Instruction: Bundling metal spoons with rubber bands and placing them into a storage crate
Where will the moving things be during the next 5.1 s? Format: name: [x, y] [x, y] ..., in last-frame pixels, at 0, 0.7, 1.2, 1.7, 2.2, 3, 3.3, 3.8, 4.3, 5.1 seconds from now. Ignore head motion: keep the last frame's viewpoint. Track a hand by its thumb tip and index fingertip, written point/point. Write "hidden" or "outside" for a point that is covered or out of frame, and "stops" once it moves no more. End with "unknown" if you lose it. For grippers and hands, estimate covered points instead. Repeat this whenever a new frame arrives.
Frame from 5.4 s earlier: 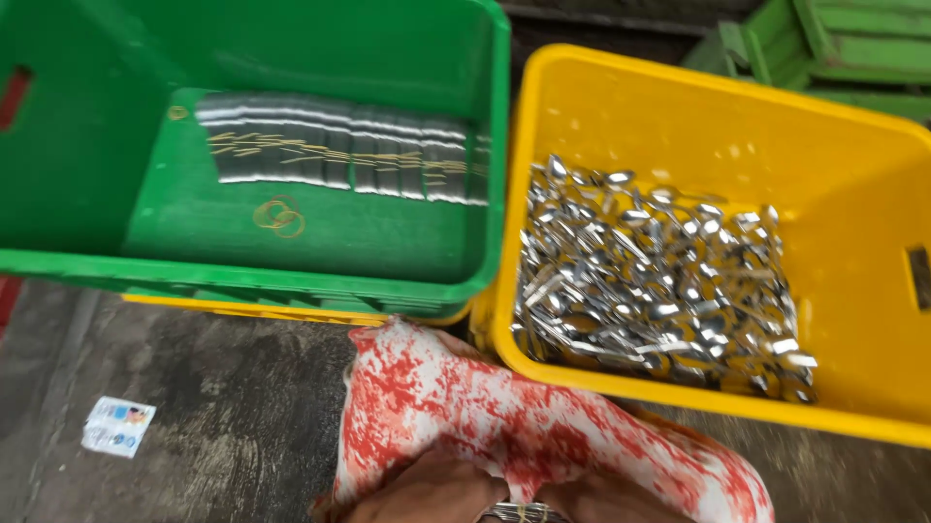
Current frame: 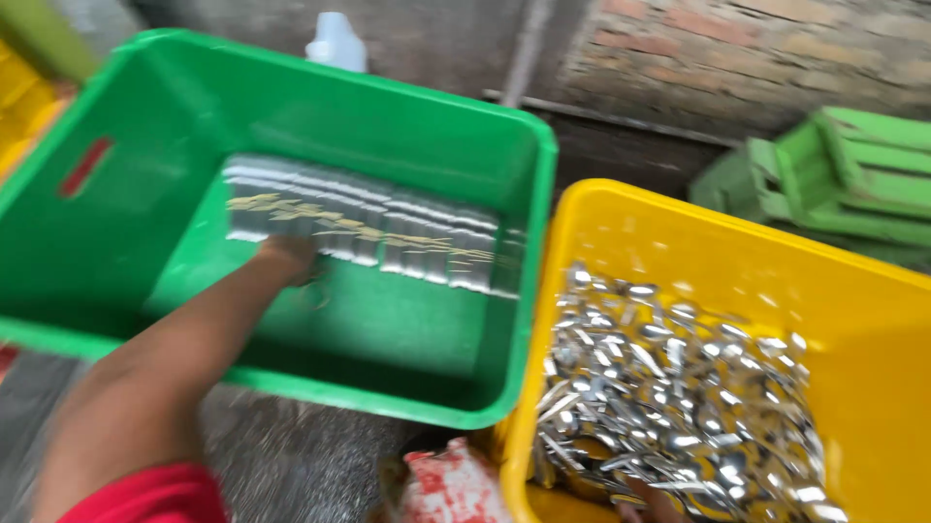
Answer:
yellow plastic crate of loose spoons: [735, 385] [735, 385] [735, 385] [735, 385] [740, 429] [746, 405] [754, 403] [775, 436] [763, 424] [775, 459]
nested stack of metal spoons: hidden hidden hidden hidden [766, 323] [774, 500] [748, 518] [674, 370] [750, 346] [690, 347]
left hand: [312, 268]/[302, 259] outside [586, 475]/[602, 472] [578, 404]/[598, 381] [593, 391]/[599, 376] outside/[631, 503] outside/[630, 518] [648, 294]/[635, 288] [633, 296]/[618, 294] [631, 297]/[613, 295]
right hand: [623, 518]/[628, 494] [591, 310]/[608, 294] [622, 296]/[625, 289] [642, 294]/[647, 294] [785, 286]/[790, 277] [789, 522]/[770, 505] outside/[732, 515] [670, 399]/[667, 382] [751, 337]/[736, 324] [694, 346]/[697, 343]

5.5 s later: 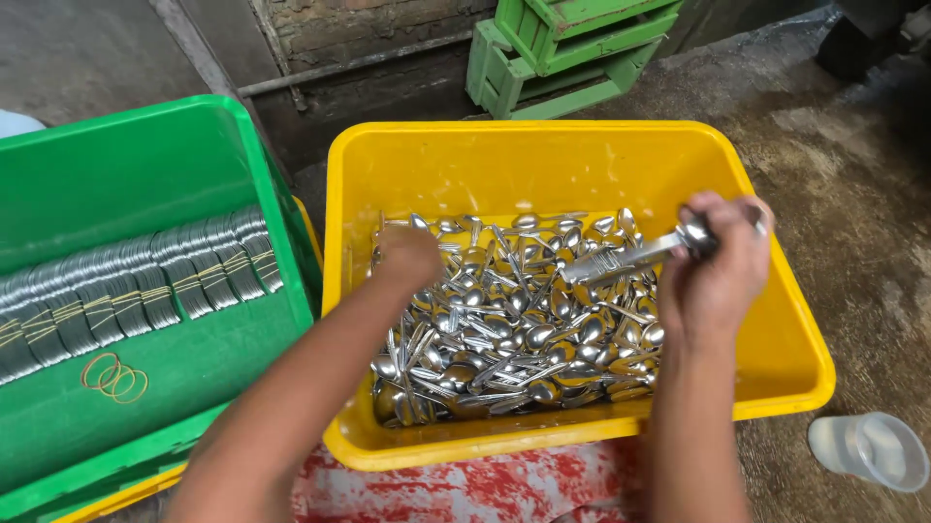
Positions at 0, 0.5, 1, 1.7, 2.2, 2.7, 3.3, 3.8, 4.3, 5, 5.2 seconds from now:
nested stack of metal spoons: [655, 250] [676, 292] [658, 303] [656, 302] [651, 312] [660, 300] [678, 299] [677, 311] [658, 323] [678, 301] [644, 312]
left hand: [429, 258]/[419, 256] [478, 232]/[471, 232] [543, 240]/[534, 242] [499, 220]/[499, 224] [492, 277]/[471, 273] [491, 261]/[488, 252] [548, 281]/[550, 274] [547, 253]/[561, 249] [711, 258]/[713, 231] [573, 233]/[577, 225] [623, 278]/[621, 271]
right hand: [706, 205]/[729, 193] [678, 259]/[690, 240] [694, 261]/[694, 241] [621, 293]/[634, 263] [673, 266]/[674, 255] [638, 268]/[642, 259] [720, 267]/[723, 263] [647, 285]/[663, 263] [656, 278]/[668, 260] [640, 279]/[660, 258] [601, 299]/[610, 281]

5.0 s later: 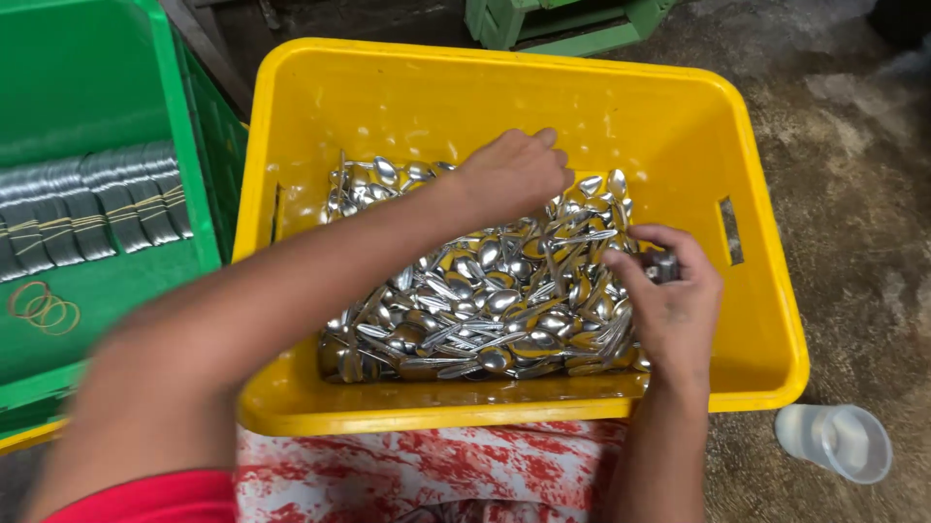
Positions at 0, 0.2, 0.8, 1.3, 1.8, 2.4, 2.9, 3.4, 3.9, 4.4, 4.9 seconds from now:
nested stack of metal spoons: [643, 288] [601, 298] [648, 301] [612, 294] [574, 307] [552, 332] [595, 310] [597, 311] [608, 327] [614, 318] [551, 308]
loose handful of metal spoons: hidden hidden hidden hidden hidden hidden hidden hidden [400, 268] [455, 225] [455, 204]
left hand: [541, 198]/[546, 189] [582, 256]/[580, 248] [517, 249]/[512, 246] [477, 201]/[474, 191] [519, 248]/[512, 229] [614, 287]/[572, 265] [361, 290]/[434, 294] [371, 289]/[400, 280] [370, 283]/[367, 277] [428, 245]/[400, 227] [450, 240]/[417, 250]
right hand: [603, 258]/[630, 236] [555, 278]/[567, 258] [665, 244]/[675, 229] [579, 267]/[598, 245] [569, 272]/[571, 248] [569, 315]/[590, 261] [619, 277]/[628, 245] [605, 273]/[613, 251] [620, 279]/[626, 258] [623, 261]/[638, 244] [558, 251]/[589, 208]

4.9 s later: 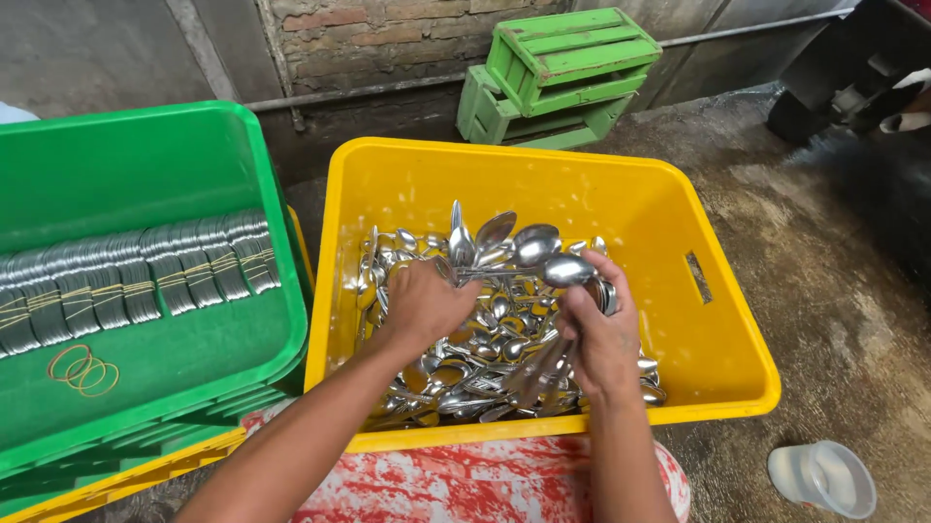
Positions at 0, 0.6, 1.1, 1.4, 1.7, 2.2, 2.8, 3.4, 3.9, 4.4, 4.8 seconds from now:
nested stack of metal spoons: [567, 331] [610, 299] [560, 308] [595, 285] [650, 295] [550, 312] [578, 311] [575, 304] [559, 339] [532, 332] [586, 317]
loose handful of metal spoons: [480, 261] [497, 278] [478, 302] [493, 307] [468, 257] [490, 292] [485, 281] [506, 317] [402, 247] [460, 321] [435, 261]
left hand: [478, 289]/[447, 301] [487, 297]/[461, 302] [497, 310]/[476, 311] [506, 323]/[487, 332] [472, 287]/[465, 310] [492, 303]/[468, 288] [483, 309]/[458, 333] [508, 336]/[485, 348] [440, 232]/[438, 268] [503, 316]/[480, 327] [458, 280]/[441, 314]
right hand: [571, 284]/[588, 256] [641, 277]/[675, 270] [555, 279]/[578, 247] [614, 270]/[645, 255] [696, 281]/[720, 267] [556, 265]/[591, 261] [609, 266]/[623, 259] [580, 277]/[611, 262] [585, 273]/[593, 265] [569, 283]/[580, 270] [611, 286]/[631, 273]

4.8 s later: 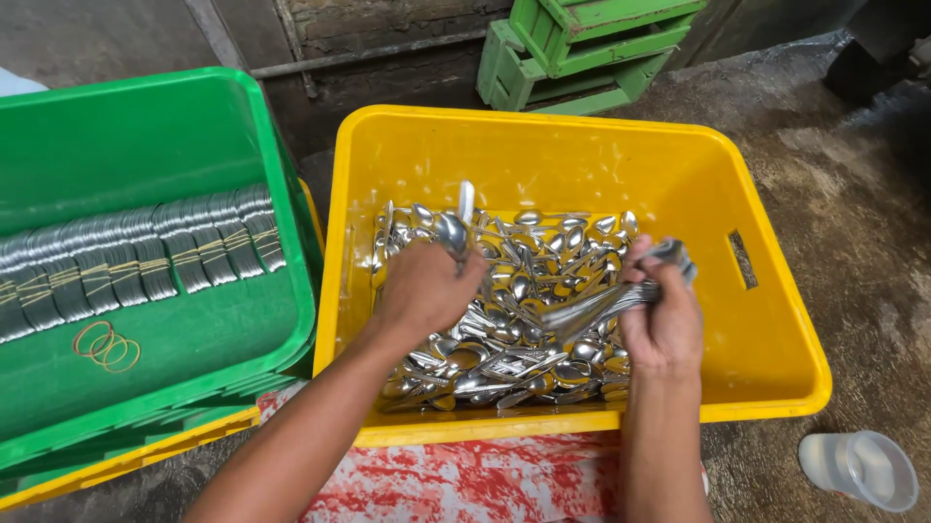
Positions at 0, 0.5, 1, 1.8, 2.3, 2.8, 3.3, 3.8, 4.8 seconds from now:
nested stack of metal spoons: [618, 298] [553, 291] [595, 291] [594, 314] [580, 320] [608, 306] [528, 363] [573, 327] [603, 338]
loose handful of metal spoons: [455, 235] [514, 267] [531, 320] [528, 304] [532, 327] [531, 292] [508, 262] hidden hidden
left hand: [480, 257]/[461, 292] [504, 299]/[491, 297] [545, 324]/[537, 348] [543, 300]/[534, 347] [551, 329]/[534, 378] [530, 287]/[530, 311] [552, 273]/[563, 271] [520, 311]/[550, 250] [621, 286]/[616, 271]
right hand: [649, 266]/[672, 251] [511, 294]/[535, 268] [588, 262]/[612, 248] [618, 289]/[626, 242] [588, 287]/[597, 251] [648, 282]/[667, 247] [575, 284]/[558, 292] [617, 276]/[620, 255] [623, 307]/[631, 288]

